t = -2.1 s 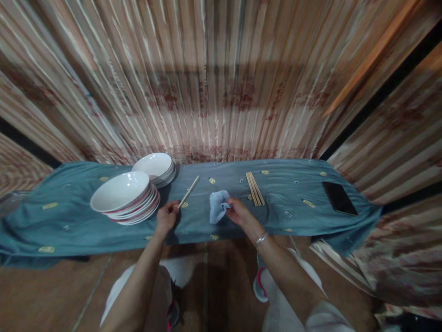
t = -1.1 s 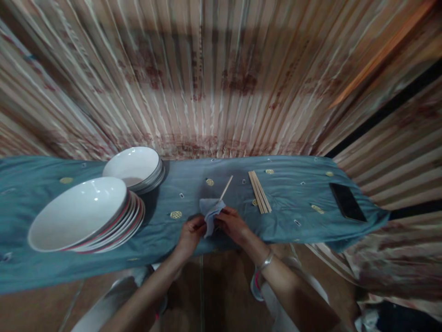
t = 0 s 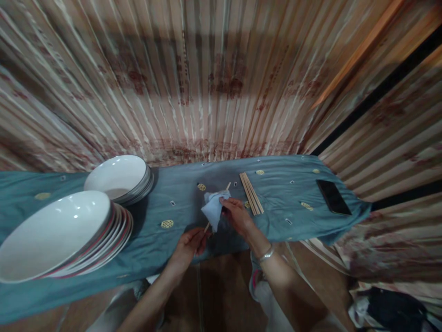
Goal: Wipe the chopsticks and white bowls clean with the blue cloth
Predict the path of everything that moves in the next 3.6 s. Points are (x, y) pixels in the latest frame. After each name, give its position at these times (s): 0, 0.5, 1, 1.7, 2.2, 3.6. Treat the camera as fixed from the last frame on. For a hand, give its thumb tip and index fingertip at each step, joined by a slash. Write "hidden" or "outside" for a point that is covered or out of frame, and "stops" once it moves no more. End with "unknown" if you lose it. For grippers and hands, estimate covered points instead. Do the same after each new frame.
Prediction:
blue cloth: (215, 208) (203, 221) (229, 197) (202, 222) (206, 217) (205, 219)
left hand: (208, 230)/(209, 237) (204, 229)/(201, 232) (209, 229)/(208, 238) (202, 226)/(199, 237) stops
right hand: (219, 199)/(222, 206) (205, 212)/(206, 215) (234, 190)/(237, 198) (202, 216)/(204, 221) (208, 209)/(209, 213) (206, 212)/(205, 213)

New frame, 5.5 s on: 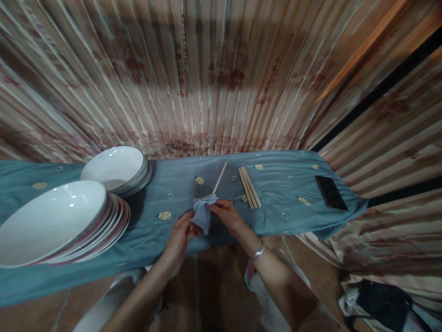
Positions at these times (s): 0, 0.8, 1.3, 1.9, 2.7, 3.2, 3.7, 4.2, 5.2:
blue cloth: (202, 212) (203, 247) (203, 237) (208, 255) (202, 241) (206, 257) (208, 255) (206, 254) (205, 213)
wooden chopstick: (214, 190) (188, 212) (190, 210) (180, 215) (187, 212) (183, 215) (181, 214) (187, 216) (213, 195)
left hand: (196, 214)/(197, 217) (193, 213)/(192, 213) (196, 213)/(197, 213) (181, 207)/(178, 213) (192, 214)/(193, 215) (186, 211)/(183, 216) (184, 209)/(180, 217) (191, 213)/(188, 217) (207, 228)/(205, 229)
right hand: (204, 206)/(204, 208) (197, 240)/(205, 239) (197, 226)/(203, 230) (201, 249)/(203, 250) (197, 232)/(202, 235) (199, 251)/(204, 251) (200, 249)/(204, 250) (199, 248)/(204, 248) (209, 204)/(208, 208)

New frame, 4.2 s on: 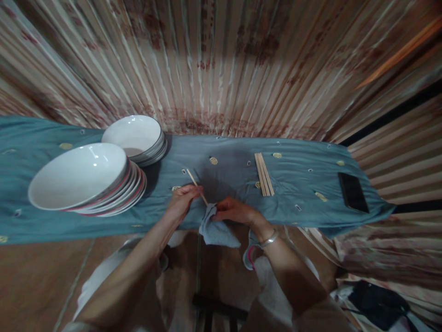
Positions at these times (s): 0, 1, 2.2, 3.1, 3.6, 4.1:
blue cloth: (215, 229) (218, 191) (245, 175) (241, 193) (269, 189) (272, 192)
wooden chopstick: (200, 191) (228, 174) (234, 198) (242, 169) (259, 171) (256, 174)
left hand: (204, 188)/(200, 193) (218, 205)/(215, 206) (228, 213)/(227, 215) (242, 198)/(237, 197) (259, 185)/(256, 184) (258, 187)/(258, 182)
right hand: (210, 221)/(213, 223) (223, 182)/(221, 186) (253, 168)/(251, 176) (248, 186)/(248, 195) (276, 184)/(277, 169) (281, 186)/(277, 174)

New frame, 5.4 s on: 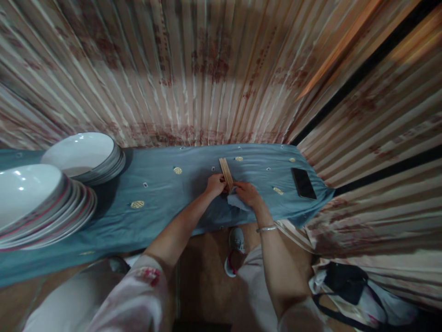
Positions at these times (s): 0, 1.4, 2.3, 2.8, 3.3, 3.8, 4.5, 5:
blue cloth: (237, 200) (192, 208) (162, 218) (127, 204) (87, 198) (73, 192) (182, 193) (203, 193)
white bowl: (21, 199) (21, 199) (21, 199) (21, 199) (17, 207) (18, 201) (144, 190) (173, 198)
left hand: (226, 183)/(230, 178) (186, 206)/(188, 198) (152, 213)/(156, 203) (119, 202)/(130, 200) (103, 208)/(102, 217) (95, 207)/(102, 212) (107, 195)/(133, 191) (155, 203)/(161, 199)
right hand: (238, 189)/(231, 184) (188, 193)/(183, 190) (155, 205)/(152, 199) (114, 191)/(108, 192) (60, 191)/(64, 185) (55, 181)/(59, 174) (171, 184)/(173, 180) (200, 182)/(203, 174)

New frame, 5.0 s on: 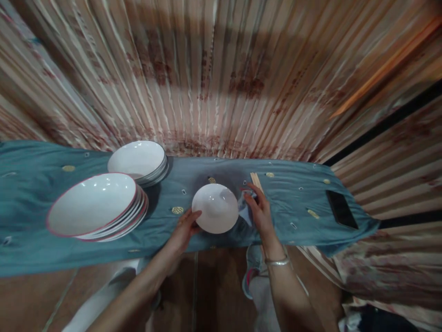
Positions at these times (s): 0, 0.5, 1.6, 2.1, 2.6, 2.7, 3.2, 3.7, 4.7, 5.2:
blue cloth: (245, 207) (223, 203) (216, 192) (218, 197) (217, 203) (218, 203) (228, 204) (243, 192) (206, 207) (214, 233)
left hand: (202, 212)/(203, 207) (210, 211)/(207, 202) (211, 211)/(208, 200) (210, 210)/(207, 200) (213, 212)/(210, 200) (213, 212)/(210, 200) (210, 209)/(207, 200) (207, 207)/(208, 201) (202, 205)/(208, 202) unknown
right hand: (244, 197)/(244, 188) (227, 208)/(226, 192) (215, 201)/(212, 189) (225, 196)/(225, 188) (214, 196)/(223, 198) (217, 196)/(223, 199) (235, 194)/(238, 203) (239, 191)/(242, 200) (209, 216)/(200, 207) (224, 231)/(217, 240)

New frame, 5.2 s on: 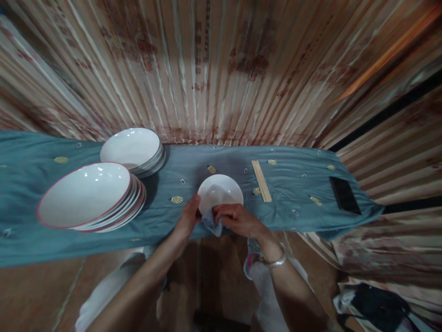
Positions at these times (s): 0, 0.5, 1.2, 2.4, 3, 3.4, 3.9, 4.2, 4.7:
blue cloth: (212, 221) (230, 191) (206, 182) (227, 182) (200, 184) (202, 213) (229, 206) (232, 188) (214, 186)
right hand: (223, 219)/(216, 228) (235, 196)/(227, 197) (214, 194)/(203, 184) (230, 192)/(222, 182) (210, 194)/(198, 185) (214, 213)/(200, 214) (234, 211)/(226, 216) (234, 198)/(223, 196) (217, 195)/(209, 183)

